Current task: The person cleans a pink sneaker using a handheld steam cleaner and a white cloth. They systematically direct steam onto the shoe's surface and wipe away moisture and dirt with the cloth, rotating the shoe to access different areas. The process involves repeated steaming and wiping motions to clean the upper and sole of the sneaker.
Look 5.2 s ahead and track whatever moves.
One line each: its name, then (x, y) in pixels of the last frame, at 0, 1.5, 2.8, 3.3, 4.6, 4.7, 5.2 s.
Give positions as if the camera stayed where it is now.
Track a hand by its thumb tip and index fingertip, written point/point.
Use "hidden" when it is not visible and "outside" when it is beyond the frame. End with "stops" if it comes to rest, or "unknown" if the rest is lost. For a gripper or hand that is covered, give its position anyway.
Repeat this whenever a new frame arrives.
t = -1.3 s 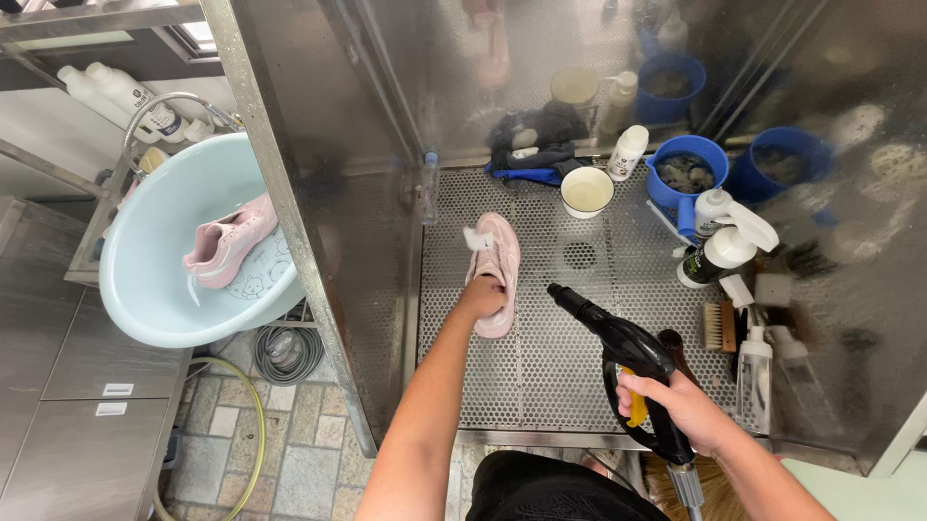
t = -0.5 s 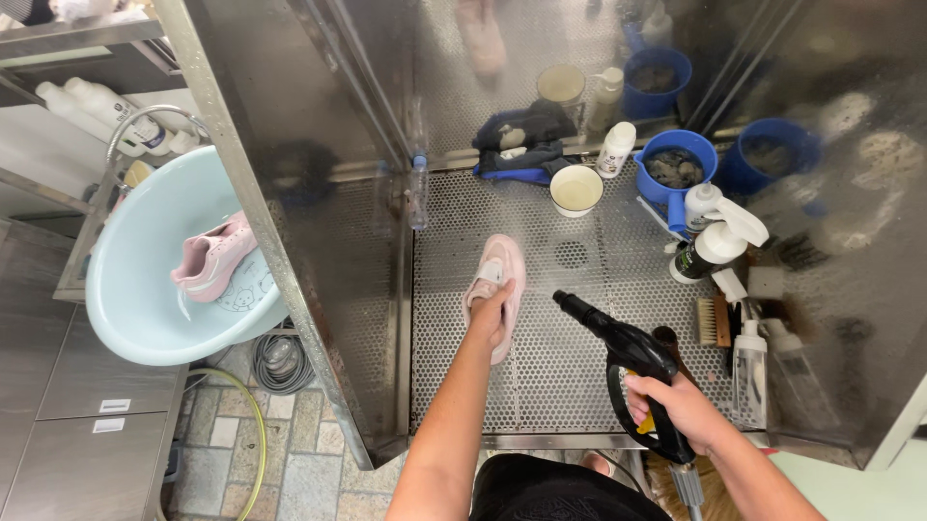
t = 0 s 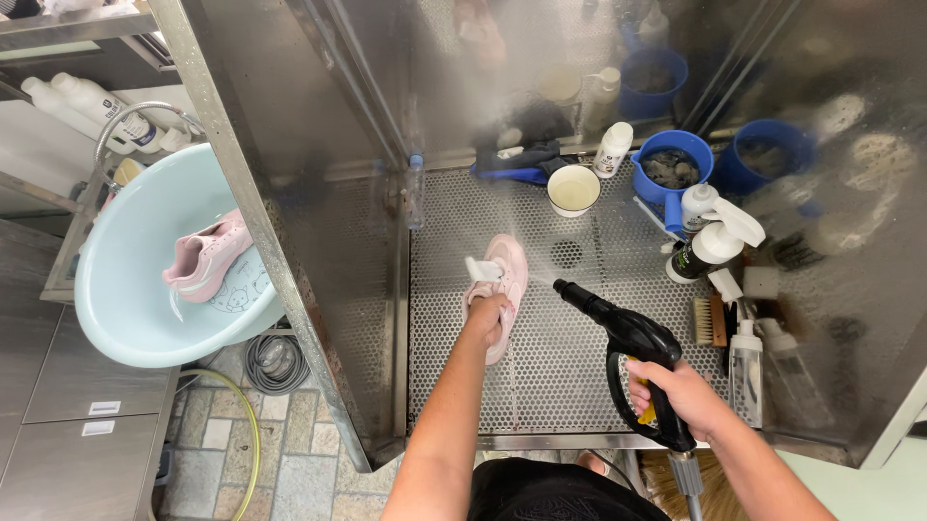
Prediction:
black steam cleaner gun: (639, 342) (647, 359) (635, 369) (641, 380) (631, 375) (628, 375) (630, 349)
left hand: (509, 304)/(504, 282) (490, 291)/(496, 283) (505, 293)/(492, 271) (494, 264)/(488, 257) (483, 281)/(488, 280) (481, 280)/(488, 278) (498, 294)/(493, 282)
right hand: (628, 362)/(639, 380) (636, 382)/(641, 402) (626, 393)/(628, 403) (632, 408)/(641, 423) (622, 400)/(628, 413) (620, 403)/(626, 414) (618, 373)/(626, 384)

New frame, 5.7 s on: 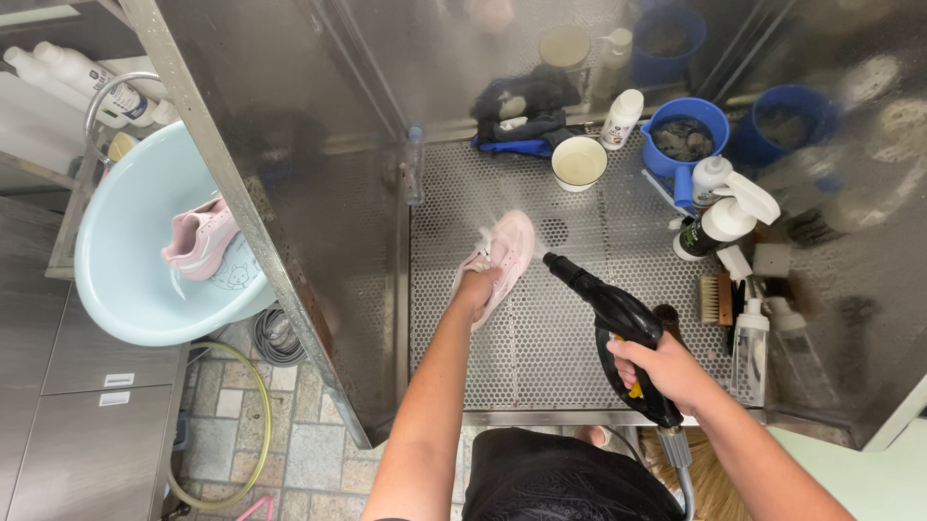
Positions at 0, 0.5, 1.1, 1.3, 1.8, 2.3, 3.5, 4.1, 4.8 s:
pink sneaker with white tag: (501, 263) (501, 265) (504, 276) (501, 275) (495, 274) (503, 274) (495, 249) (483, 247) (504, 230)
black steam cleaner gun: (624, 318) (627, 317) (629, 341) (619, 334) (602, 317) (620, 327) (642, 349) (653, 342) (648, 360)
left hand: (501, 271)/(496, 254) (502, 271)/(497, 257) (502, 291)/(499, 268) (502, 290)/(499, 265) (501, 286)/(499, 264) (499, 263)/(504, 263) (487, 254)/(481, 237) (538, 275)/(538, 267) (511, 257)/(484, 241)
right hand: (611, 345)/(621, 356) (610, 342)/(620, 353) (616, 366)/(639, 389) (606, 360)/(625, 378) (588, 343)/(604, 359) (607, 356)/(608, 360) (630, 379)/(638, 385) (641, 373)/(645, 380) (635, 389)/(644, 399)

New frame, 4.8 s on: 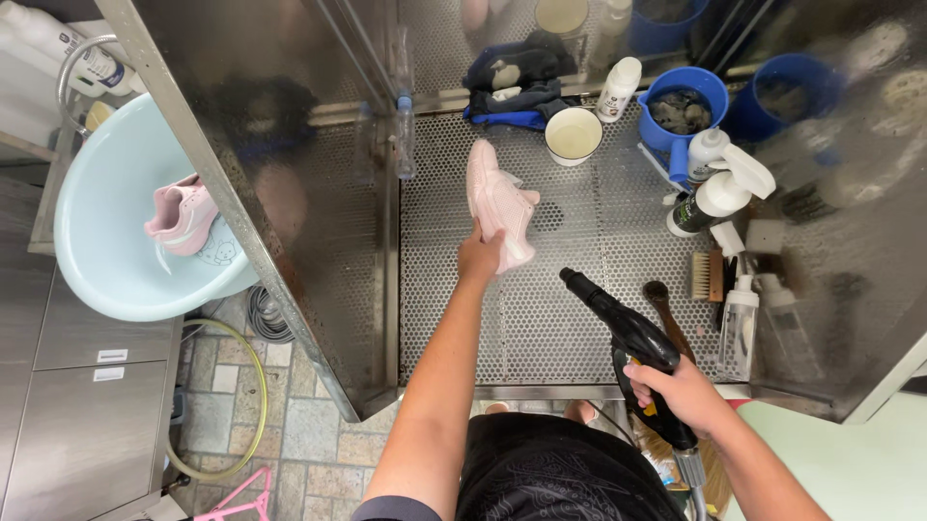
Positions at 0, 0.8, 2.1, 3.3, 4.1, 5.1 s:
pink sneaker with white tag: (498, 205) (498, 206) (467, 230) (496, 239) (496, 243) (504, 243)
black steam cleaner gun: (640, 340) (630, 317) (662, 332) (626, 343) (627, 335) (652, 333)
left hand: (504, 234)/(477, 218) (503, 236)/(475, 219) (409, 223)/(409, 234) (498, 220)/(494, 220) (499, 216)/(504, 218) (494, 227)/(503, 214)
right hand: (626, 369)/(634, 379) (618, 345)/(625, 352) (648, 362)/(652, 372) (612, 375)/(620, 380) (613, 369)/(629, 383) (639, 364)/(637, 365)

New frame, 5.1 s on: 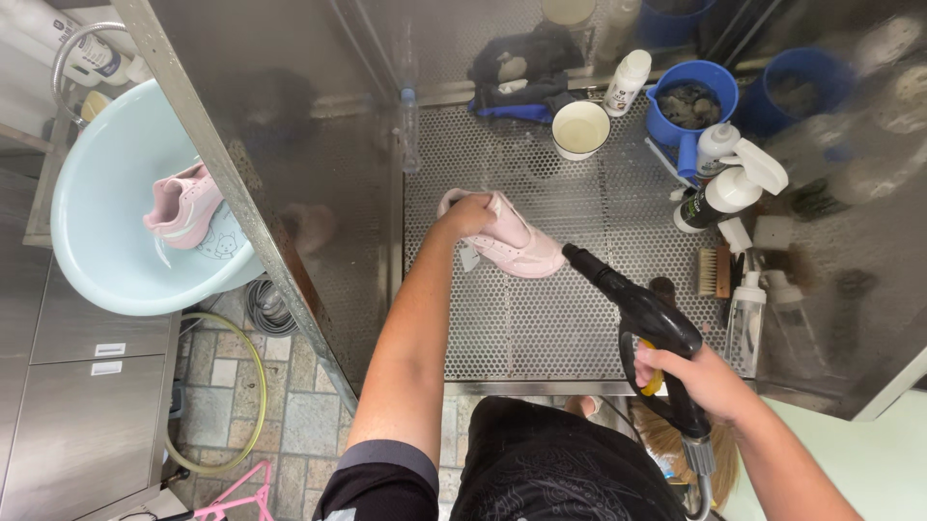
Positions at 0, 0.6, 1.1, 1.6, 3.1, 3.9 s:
pink sneaker with white tag: (505, 234) (507, 236) (505, 240) (505, 236) (452, 224) (452, 155)
black steam cleaner gun: (655, 323) (653, 325) (641, 323) (643, 315) (631, 326) (624, 327)
left hand: (495, 219)/(504, 205) (501, 227)/(508, 209) (486, 241)/(507, 221) (497, 217)/(499, 207) (460, 237)/(462, 187) (456, 153)/(475, 115)
right hand: (642, 353)/(641, 355) (639, 357)/(642, 359) (626, 354)/(637, 367) (627, 347)/(629, 348) (617, 357)/(629, 371) (615, 359)/(625, 369)

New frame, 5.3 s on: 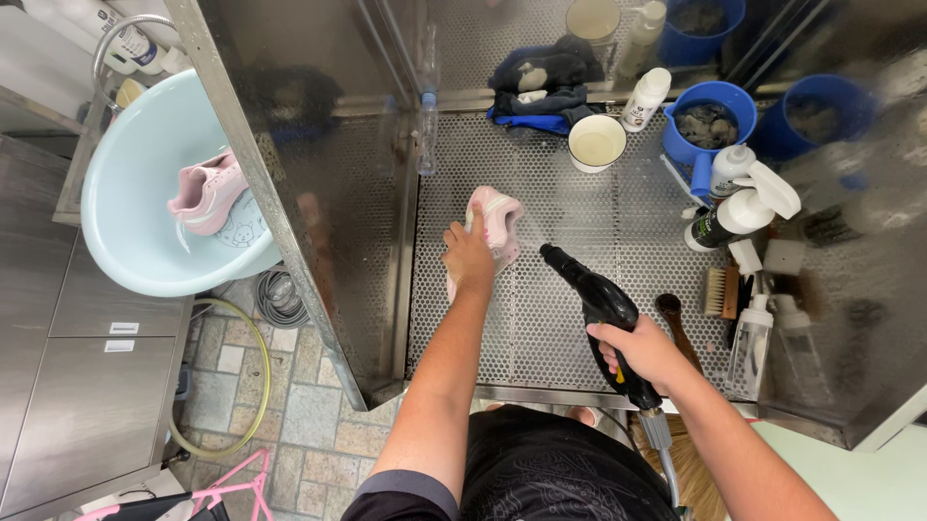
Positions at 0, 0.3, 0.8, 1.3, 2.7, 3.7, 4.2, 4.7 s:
pink sneaker with white tag: (485, 239) (486, 239) (487, 239) (487, 237) (463, 279) (463, 279) (482, 234) (484, 236)
black steam cleaner gun: (608, 307) (604, 307) (601, 303) (600, 298) (639, 317) (606, 316) (601, 306) (591, 292)
left hand: (481, 248)/(475, 204) (482, 250)/(475, 205) (483, 247)/(477, 204) (484, 247)/(477, 204) (337, 225)/(329, 204) (344, 277)/(340, 275) (488, 249)/(474, 203) (482, 251)/(474, 207)
right hand: (590, 328)/(606, 343) (584, 329)/(601, 345) (584, 326)/(599, 342) (583, 321)/(601, 340) (624, 343)/(630, 356) (590, 340)/(599, 352) (584, 328)/(597, 343) (574, 315)/(586, 330)

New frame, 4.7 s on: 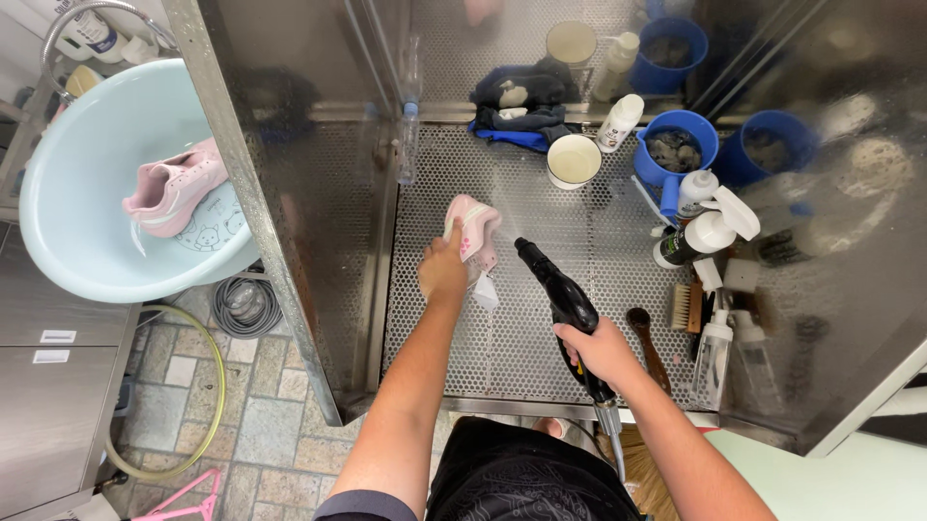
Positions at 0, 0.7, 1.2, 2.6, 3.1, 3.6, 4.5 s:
pink sneaker with white tag: (466, 247) (468, 248) (468, 250) (470, 249) (479, 263) (506, 275) (553, 277)
black steam cleaner gun: (572, 305) (566, 305) (567, 305) (570, 330) (606, 326) (627, 323) (617, 310)
left hand: (462, 263)/(456, 219) (460, 265)/(457, 221) (455, 267)/(457, 221) (462, 268)/(457, 221) (467, 254)/(488, 255) (492, 248)/(545, 264) (561, 290)/(514, 287)
right hand: (556, 327)/(566, 342) (550, 328)/(561, 345) (550, 329)/(562, 346) (554, 355)/(559, 363) (587, 351)/(590, 361) (606, 348)/(609, 358) (597, 330)/(605, 332)

